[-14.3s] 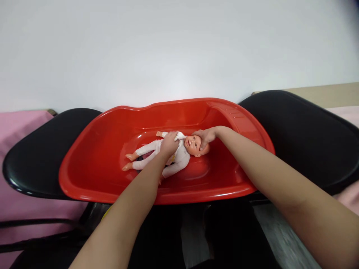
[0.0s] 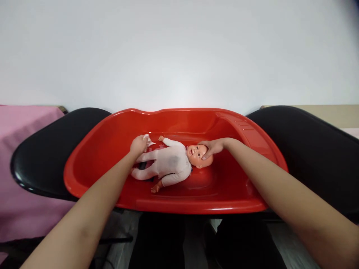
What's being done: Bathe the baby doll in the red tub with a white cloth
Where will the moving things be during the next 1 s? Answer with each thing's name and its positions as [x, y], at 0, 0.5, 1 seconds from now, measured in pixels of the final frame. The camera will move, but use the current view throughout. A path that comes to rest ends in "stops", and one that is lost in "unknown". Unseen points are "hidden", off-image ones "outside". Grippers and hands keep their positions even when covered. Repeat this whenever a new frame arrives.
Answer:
white cloth: [148, 140] [158, 142] [168, 143]
baby doll with white body: [170, 161] [173, 160] [180, 153]

